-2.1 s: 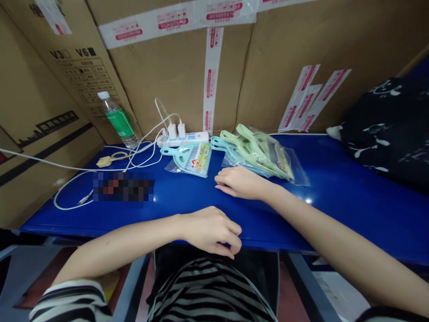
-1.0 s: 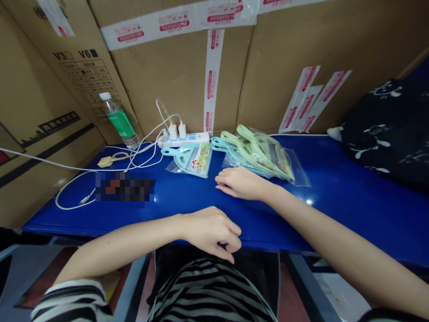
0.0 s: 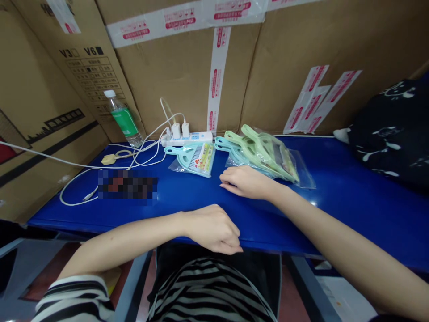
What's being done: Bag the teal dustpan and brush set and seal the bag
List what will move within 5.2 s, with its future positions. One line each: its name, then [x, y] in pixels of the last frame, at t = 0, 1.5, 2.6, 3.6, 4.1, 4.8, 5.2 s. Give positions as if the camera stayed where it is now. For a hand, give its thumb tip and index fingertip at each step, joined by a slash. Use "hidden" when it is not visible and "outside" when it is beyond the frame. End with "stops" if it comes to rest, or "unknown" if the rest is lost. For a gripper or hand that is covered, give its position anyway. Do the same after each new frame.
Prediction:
green dustpan: [272, 151] [280, 155] [289, 145] [286, 143] stops
clear plastic bag: [286, 161] [292, 162] [302, 151] [298, 149] stops
stack of bagged dustpan sets: [252, 154] [250, 154] [267, 148] stops
left hand: [238, 250]/[217, 245] [246, 244]/[220, 235] [241, 237]/[228, 233] [235, 235]/[240, 245] [246, 244]/[231, 239] [218, 218]/[220, 230] [243, 228]/[235, 230]
right hand: [221, 185]/[226, 189] [225, 165]/[229, 140] [248, 153]/[244, 132] [221, 178]/[231, 180] [219, 177]/[230, 182] [228, 172]/[226, 181] [225, 178]/[231, 182]

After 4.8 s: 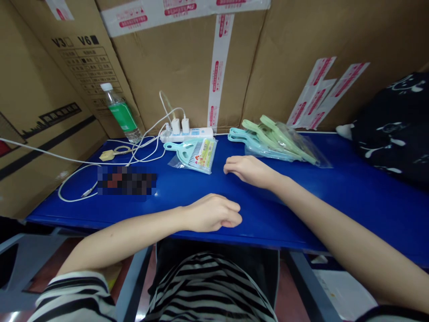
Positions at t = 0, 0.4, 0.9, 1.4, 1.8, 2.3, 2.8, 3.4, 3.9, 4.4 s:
teal dustpan: [194, 155] [194, 155] [194, 155] [194, 155] [193, 152] [215, 176] [220, 182] stops
teal hand brush: [192, 153] [192, 153] [192, 153] [192, 153] [193, 150] [215, 174] [221, 177] stops
clear plastic bag: [196, 158] [196, 158] [196, 158] [196, 158] [195, 155] [222, 182] [229, 189] [230, 188] [232, 193] [233, 192]
yellow paper label: [205, 153] [205, 153] [205, 153] [205, 153] [206, 152] [232, 182] [238, 187] [239, 188] [240, 187] [236, 186]
left hand: [218, 215]/[220, 227] [243, 224]/[235, 227] [246, 222]/[223, 227] [207, 178]/[224, 171] [193, 171]/[205, 161] [232, 211]/[237, 203] [233, 198]/[231, 199] [231, 198]/[224, 200] [231, 197]/[223, 200] [229, 196]/[221, 200]
right hand: [229, 168]/[226, 177] [225, 174]/[231, 179] [231, 167]/[227, 173] [237, 171]/[237, 178] [236, 168]/[230, 177] [230, 162]/[223, 161] [232, 162]/[231, 165] [228, 165]/[228, 166] [252, 163]/[252, 170] [243, 172]/[249, 177]

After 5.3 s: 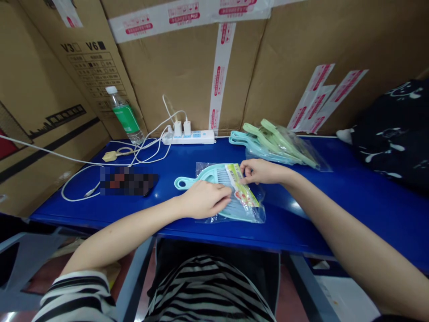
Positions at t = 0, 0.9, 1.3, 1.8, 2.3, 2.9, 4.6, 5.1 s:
teal dustpan: [223, 187] [224, 190] [223, 189] [222, 193] [223, 192] [227, 164] [224, 176] [217, 170]
teal hand brush: [225, 182] [224, 184] [224, 183] [221, 191] [220, 189] [224, 164] [222, 175] [217, 172]
clear plastic bag: [233, 194] [231, 194] [229, 194] [228, 195] [228, 194] [232, 164] hidden [120, 152]
yellow paper label: [242, 187] [200, 153] [205, 154] stops
left hand: [228, 200]/[221, 203] [229, 202]/[224, 203] [226, 202]/[224, 200] [190, 184]/[206, 169] [193, 198]/[210, 166] [200, 179]/[212, 163] unknown
right hand: [237, 184]/[242, 177] [199, 148]/[197, 149] [225, 159]/[225, 164] [233, 183]/[232, 175] [227, 174]/[226, 168] [226, 151]/[224, 154] [233, 167]/[227, 156] [216, 190]/[222, 192]

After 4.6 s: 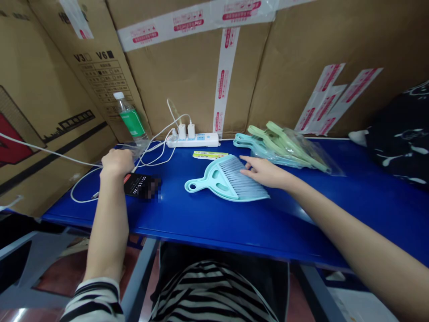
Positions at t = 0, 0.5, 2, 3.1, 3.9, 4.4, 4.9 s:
teal dustpan: [229, 179] [222, 173] [223, 144] [231, 142] stops
teal hand brush: [227, 178] [222, 176] [253, 174] [250, 188] [256, 187] [267, 189] [267, 188]
yellow paper label: [209, 156] [209, 156] [209, 156] [197, 153] [187, 156] stops
green dustpan: [296, 146] [296, 146] [296, 146] [296, 146] [301, 147] [296, 144] [290, 136]
green hand brush: [294, 144] [294, 144] [294, 144] [294, 144] [299, 145] [294, 142] [289, 135]
right hand: [238, 171]/[232, 159] [220, 194]/[227, 196] [241, 179]/[247, 187] [230, 170]/[229, 157] [260, 154]/[259, 140] [279, 143]/[283, 143] [284, 136]/[281, 136]

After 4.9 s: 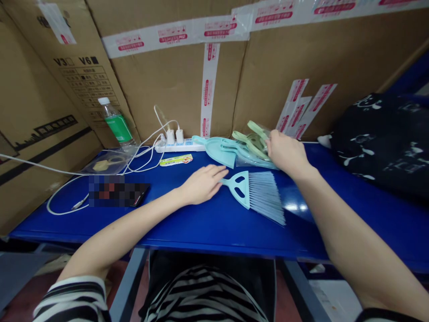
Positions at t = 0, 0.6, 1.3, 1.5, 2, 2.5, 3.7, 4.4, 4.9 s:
teal hand brush: [249, 191] [249, 200] stops
green dustpan: [269, 141] [217, 178] [214, 190] [212, 198] [213, 200] [208, 176] [210, 177] [214, 173] [213, 174]
green hand brush: [268, 140] [212, 175] [210, 188] [209, 195] [209, 196] [205, 175] [206, 176] [211, 172] [212, 176]
clear plastic bag: [285, 154] [223, 182] [221, 193] [219, 203] [219, 204] [206, 181] [122, 150] [117, 158] [117, 158]
yellow paper label: hidden [232, 176] [241, 168] [217, 159] [177, 161] stops
left hand: [220, 182]/[228, 172] [191, 192]/[203, 176] [182, 183]/[199, 175] [181, 184]/[201, 179] [181, 186]/[201, 179] [175, 176]/[192, 164] [122, 165]/[123, 164] [190, 181]/[196, 167] [197, 184]/[203, 170]
right hand: [263, 142]/[262, 141] [200, 198]/[202, 200] [238, 154]/[235, 156] [214, 151]/[212, 153] [181, 157]/[175, 153] [221, 169]/[220, 158] [216, 169]/[214, 157] [227, 163]/[219, 150] [203, 198]/[212, 197]

